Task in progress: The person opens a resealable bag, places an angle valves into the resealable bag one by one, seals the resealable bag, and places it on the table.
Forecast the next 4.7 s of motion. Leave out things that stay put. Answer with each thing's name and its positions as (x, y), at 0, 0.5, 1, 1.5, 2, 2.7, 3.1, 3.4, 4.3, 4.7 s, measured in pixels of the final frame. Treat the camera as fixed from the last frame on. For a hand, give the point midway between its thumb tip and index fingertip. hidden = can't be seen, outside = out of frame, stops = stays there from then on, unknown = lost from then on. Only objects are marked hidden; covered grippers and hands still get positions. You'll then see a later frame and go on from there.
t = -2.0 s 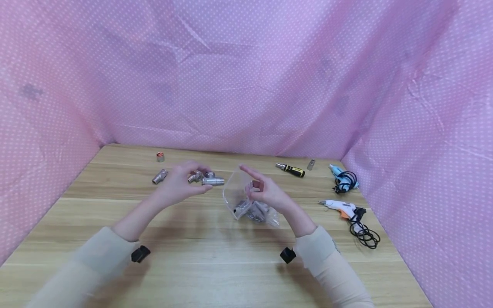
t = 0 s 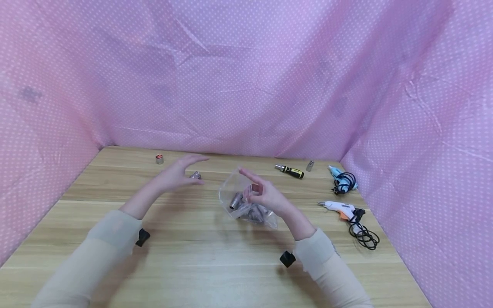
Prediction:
chrome angle valve: (195, 176) (195, 176) (193, 179) (193, 178) (196, 174) (205, 171) (222, 185) (230, 195) (235, 206) (235, 206)
left hand: (202, 171) (193, 177) (191, 179) (190, 179) (192, 174) (203, 173) (221, 187) (228, 197) (194, 174) (175, 171)

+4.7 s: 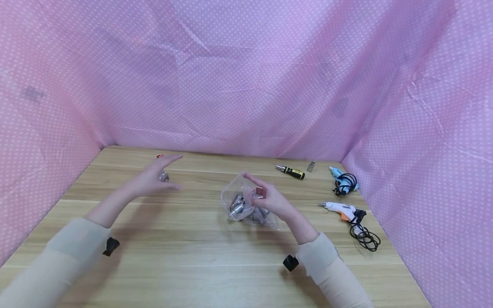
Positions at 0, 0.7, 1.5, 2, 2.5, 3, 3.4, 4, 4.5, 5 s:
chrome angle valve: (163, 177) (163, 177) (161, 180) (167, 177) (178, 176) (214, 184) (236, 195) (234, 205) hidden hidden
left hand: (177, 172) (157, 176) (158, 180) (163, 179) (175, 178) (212, 188) (234, 197) (234, 184) (237, 178) (241, 177)
right hand: (245, 189) (245, 189) (244, 189) (245, 190) (245, 190) (244, 188) (243, 188) (242, 189) (247, 193) (235, 227)

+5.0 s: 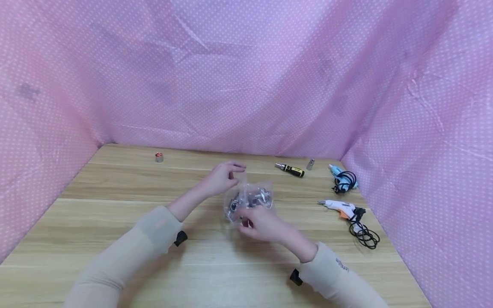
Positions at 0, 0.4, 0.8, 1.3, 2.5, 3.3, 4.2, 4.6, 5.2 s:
clear resealable plastic bag: (248, 200) (251, 194) (257, 187) (245, 194) (244, 194) (246, 203) (248, 207) stops
left hand: (239, 176) (228, 167) (223, 165) (213, 158) (218, 163) (226, 170) (226, 177) (224, 178) (229, 182)
right hand: (234, 226) (254, 212) (282, 175) (279, 163) (272, 158) (230, 170) (236, 177) (239, 178) (235, 181)

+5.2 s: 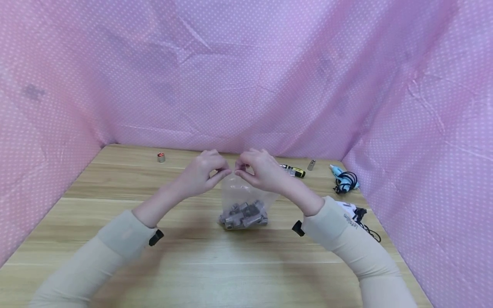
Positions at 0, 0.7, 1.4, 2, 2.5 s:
clear resealable plastic bag: (246, 199) (245, 198) (240, 194) (241, 195) (238, 192)
left hand: (228, 175) (219, 175) (211, 166) (209, 166) (204, 163)
right hand: (234, 174) (242, 173) (262, 166) (273, 168) (271, 166)

